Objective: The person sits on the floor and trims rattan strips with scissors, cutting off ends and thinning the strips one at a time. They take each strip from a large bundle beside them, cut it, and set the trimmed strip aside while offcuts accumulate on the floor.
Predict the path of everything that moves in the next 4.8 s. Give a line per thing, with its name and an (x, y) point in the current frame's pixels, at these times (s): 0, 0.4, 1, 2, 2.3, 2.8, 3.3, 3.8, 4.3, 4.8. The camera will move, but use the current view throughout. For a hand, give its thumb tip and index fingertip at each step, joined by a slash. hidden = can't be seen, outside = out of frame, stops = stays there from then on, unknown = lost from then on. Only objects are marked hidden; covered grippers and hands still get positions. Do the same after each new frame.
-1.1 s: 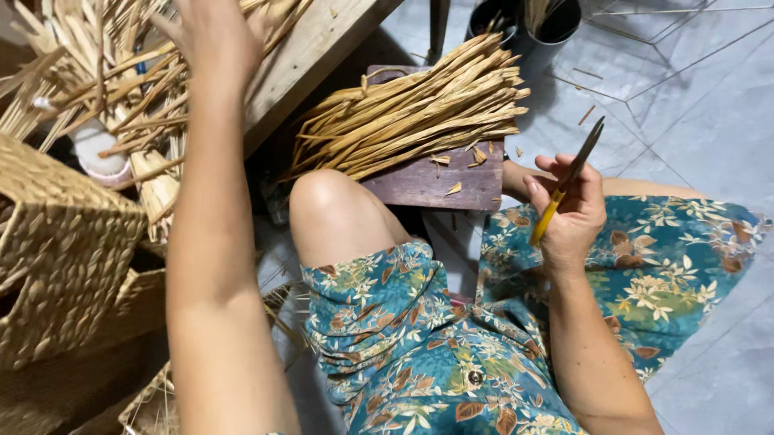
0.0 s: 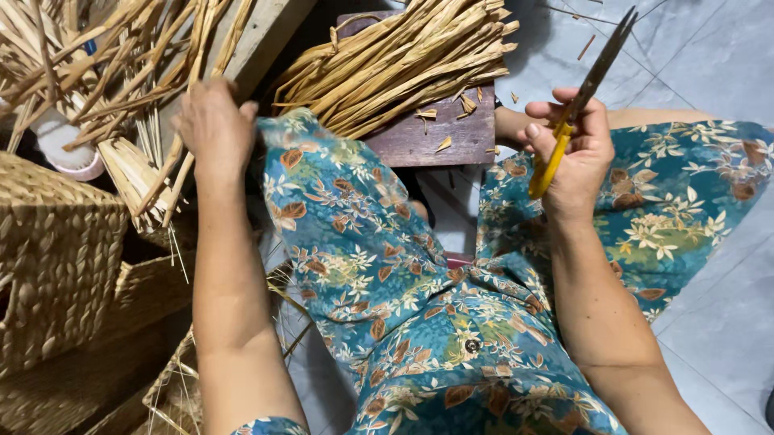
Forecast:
yellow-handled scissors: (568, 121) (538, 111) (576, 107) (552, 117) (526, 126) (596, 100) (539, 126) (506, 136) (510, 130) (512, 126)
long tan rattan strip: hidden hidden (489, 60) (492, 97) (483, 91) (531, 103) (488, 95) (485, 101) stops
left hand: (256, 99)/(238, 83) (428, 62)/(419, 41) (474, 74)/(473, 65) (486, 90)/(492, 78) (479, 79)/(484, 65) (524, 117)/(517, 90) (490, 84)/(495, 64) (477, 78)/(478, 72) (484, 81)/(482, 80) (487, 78)/(482, 81)
right hand: (530, 125)/(560, 93) (510, 136)/(542, 94) (544, 121)/(578, 80) (510, 128)/(549, 73) (490, 137)/(527, 79) (546, 109)/(586, 71) (493, 136)/(541, 73) (468, 151)/(510, 84) (469, 147)/(508, 93) (475, 141)/(501, 96)

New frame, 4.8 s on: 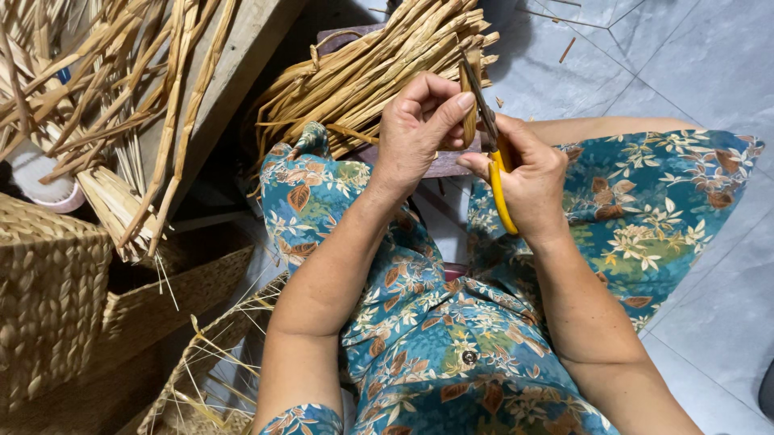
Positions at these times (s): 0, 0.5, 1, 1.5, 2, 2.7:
yellow-handled scissors: (493, 143) (499, 144) (519, 125) (710, 146) (608, 169) (559, 115)
long tan rattan strip: (468, 121) (474, 128) (498, 126) (570, 129) (407, 184) (400, 129)
left hand: (466, 97)/(461, 99) (476, 113)/(468, 111) (485, 126)/(488, 113) (409, 60)/(433, 57) (334, 33)/(346, 12) (436, 119)/(446, 109)
right hand: (458, 159)/(481, 113) (461, 159)/(489, 116) (485, 137)/(511, 102) (727, 138)/(740, 100) (577, 197)/(569, 157) (526, 133)/(544, 92)

